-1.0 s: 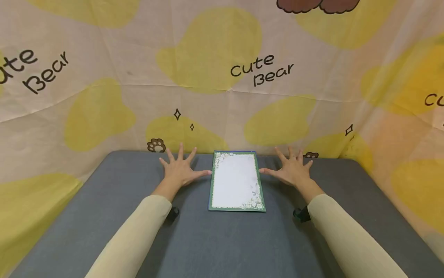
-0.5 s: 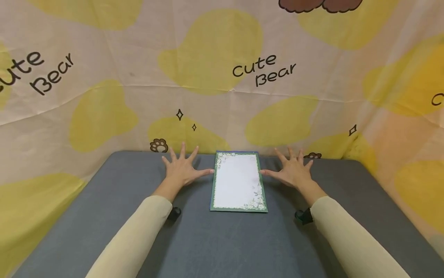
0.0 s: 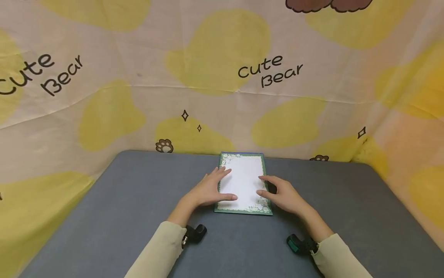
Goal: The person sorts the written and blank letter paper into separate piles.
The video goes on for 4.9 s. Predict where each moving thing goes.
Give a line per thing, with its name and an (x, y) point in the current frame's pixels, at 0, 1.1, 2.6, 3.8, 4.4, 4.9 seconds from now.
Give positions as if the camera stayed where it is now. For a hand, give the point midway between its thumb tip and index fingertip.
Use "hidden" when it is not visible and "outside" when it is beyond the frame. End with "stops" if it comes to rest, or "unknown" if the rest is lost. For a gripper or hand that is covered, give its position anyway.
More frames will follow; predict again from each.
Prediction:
green-bordered letter paper: (243, 183) (243, 183) (243, 179) (245, 172) (250, 183) (265, 183)
left hand: (230, 182) (233, 196) (231, 188) (221, 173) (228, 175) (245, 176)

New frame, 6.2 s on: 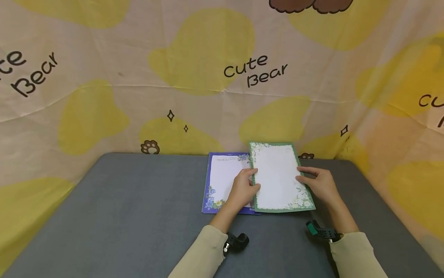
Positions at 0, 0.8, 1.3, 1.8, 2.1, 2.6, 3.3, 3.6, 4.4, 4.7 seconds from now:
green-bordered letter paper: (278, 177) (281, 181) (281, 182) (283, 183) stops
left hand: (256, 177) (259, 184) (259, 184) (260, 187) (260, 188) (262, 189) (264, 193) (266, 191) (222, 170) (213, 176)
right hand: (295, 173) (298, 176) (298, 178) (299, 179) (299, 180) (298, 182) (291, 182) stops

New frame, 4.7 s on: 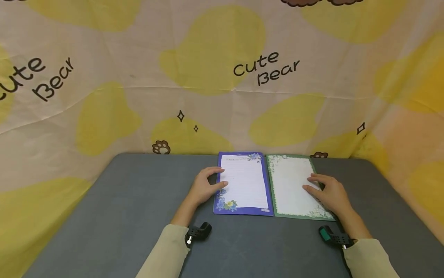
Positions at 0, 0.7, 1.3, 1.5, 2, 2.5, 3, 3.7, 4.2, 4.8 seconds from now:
right hand: (304, 184) (281, 169) (254, 175) (252, 180) (251, 185) (250, 186) (249, 185) (250, 184) (251, 182) (256, 171)

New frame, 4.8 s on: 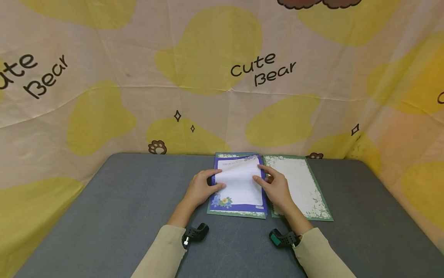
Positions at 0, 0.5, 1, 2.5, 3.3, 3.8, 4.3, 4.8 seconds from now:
purple-bordered letter paper: (238, 181) (241, 180) (240, 176) (222, 166) (190, 162) (186, 169) (186, 177) (186, 182)
left hand: (221, 178) (222, 180) (218, 171) (198, 158) (167, 156) (164, 162) (164, 168) (166, 174)
right hand: (253, 172) (254, 171) (254, 167) (241, 164) (208, 156) (202, 166) (202, 174) (201, 178)

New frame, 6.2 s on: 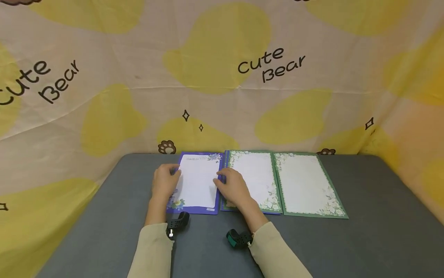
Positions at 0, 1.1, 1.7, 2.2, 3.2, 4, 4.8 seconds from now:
left hand: (178, 168) (237, 181) (238, 186) (237, 183) (233, 180) (234, 177) (234, 168)
right hand: (214, 177) (257, 177) (255, 184) (256, 183) (261, 175) (261, 173) (264, 169)

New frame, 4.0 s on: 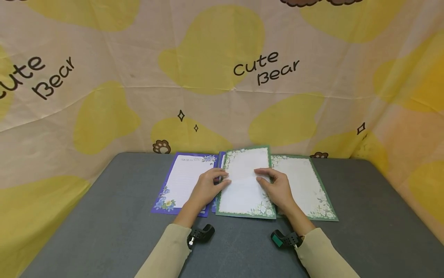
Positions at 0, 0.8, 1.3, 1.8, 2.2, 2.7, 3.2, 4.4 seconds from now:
green-bordered letter paper: (246, 181) (247, 181) (251, 181) (253, 177) (266, 177) (285, 175) (288, 176) (298, 178)
left hand: (227, 178) (228, 169) (231, 169) (233, 167) (245, 165) (264, 158) (263, 161) (275, 174)
right hand: (254, 175) (257, 171) (264, 167) (265, 166) (277, 163) (298, 158) (301, 159) (313, 166)

